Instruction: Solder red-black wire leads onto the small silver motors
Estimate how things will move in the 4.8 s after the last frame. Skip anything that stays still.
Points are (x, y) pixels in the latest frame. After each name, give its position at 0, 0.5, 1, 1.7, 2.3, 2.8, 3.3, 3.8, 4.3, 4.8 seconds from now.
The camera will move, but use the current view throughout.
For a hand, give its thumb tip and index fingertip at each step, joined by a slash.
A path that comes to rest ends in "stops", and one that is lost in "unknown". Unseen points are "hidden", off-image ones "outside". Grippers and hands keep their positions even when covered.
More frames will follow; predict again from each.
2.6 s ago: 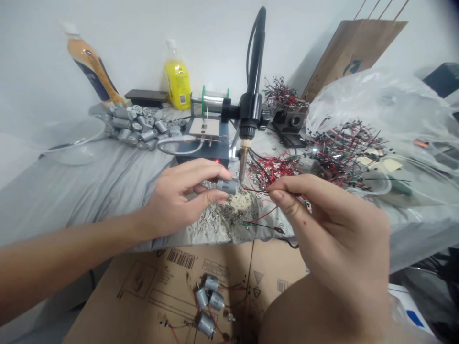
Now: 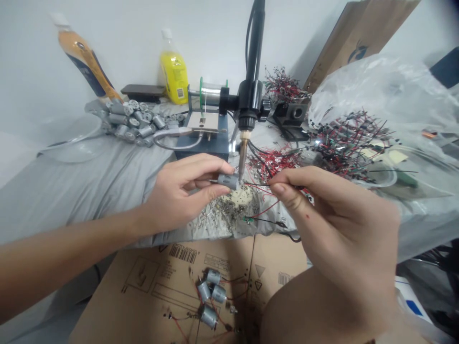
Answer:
right hand: (255, 186)/(258, 181) (275, 187)/(272, 192) (274, 187)/(274, 192) (275, 187)/(274, 192) (275, 187)/(273, 191) (273, 184)/(270, 188) stops

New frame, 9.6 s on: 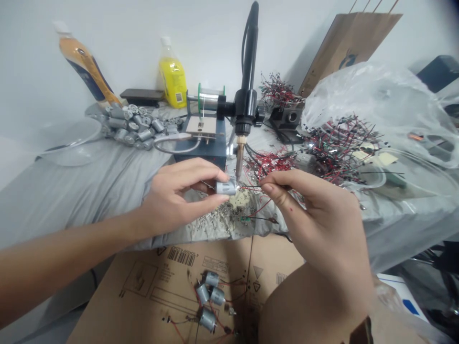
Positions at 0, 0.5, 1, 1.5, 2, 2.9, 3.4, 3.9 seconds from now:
small silver motor: (226, 187) (227, 189) (221, 194) outside (208, 269) (210, 298) stops
red-black wire lead with small green board: (263, 193) (265, 194) (262, 203) outside (238, 268) (235, 273) (235, 273) hidden
left hand: (228, 197)/(231, 186) (223, 194)/(228, 187) (220, 201)/(225, 193) outside (214, 266)/(216, 262) unknown
right hand: (267, 185)/(262, 192) (269, 183)/(266, 193) (269, 194)/(264, 205) (243, 342)/outside (228, 270)/(235, 257) outside unknown

